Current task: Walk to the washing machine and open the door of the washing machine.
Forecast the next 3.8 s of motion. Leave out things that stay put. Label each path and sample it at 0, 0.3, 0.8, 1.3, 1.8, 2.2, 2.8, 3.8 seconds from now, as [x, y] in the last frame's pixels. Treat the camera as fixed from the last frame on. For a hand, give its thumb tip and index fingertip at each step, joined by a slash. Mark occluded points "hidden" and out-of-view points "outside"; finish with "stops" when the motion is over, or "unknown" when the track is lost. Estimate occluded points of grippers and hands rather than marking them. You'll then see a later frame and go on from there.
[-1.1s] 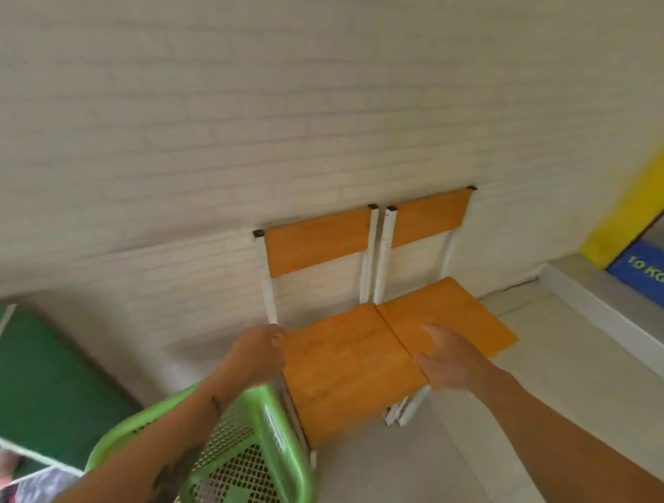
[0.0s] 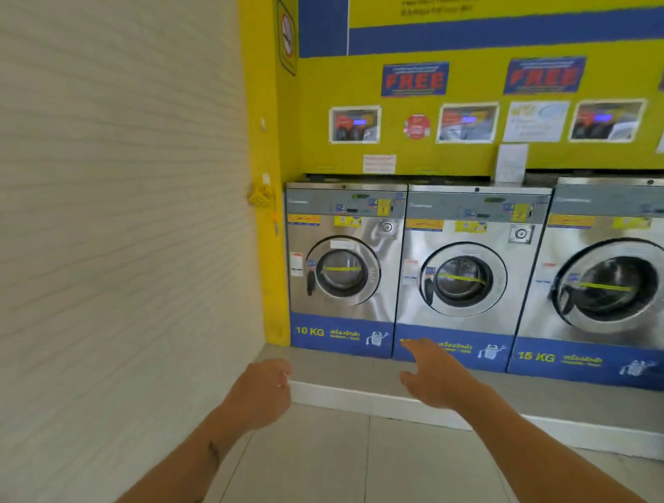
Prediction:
round steel and glass washing machine door: [463, 280] [463, 280] [463, 280] [463, 280] [463, 280] [462, 277] [480, 290] [543, 297]
left hand: [286, 366]/[295, 361] [347, 309]/[353, 315] [413, 268]/[414, 260] [439, 251]/[438, 240] [450, 258]/[449, 242] [453, 258]/[448, 244] [477, 267]/[480, 260] [543, 267]/[555, 251]
right hand: [402, 366]/[406, 335] [435, 318]/[441, 301] [464, 267]/[468, 256] [472, 251]/[477, 243] [473, 250]/[471, 239] [474, 258]/[470, 243] [493, 260]/[492, 250] [558, 275]/[567, 258]

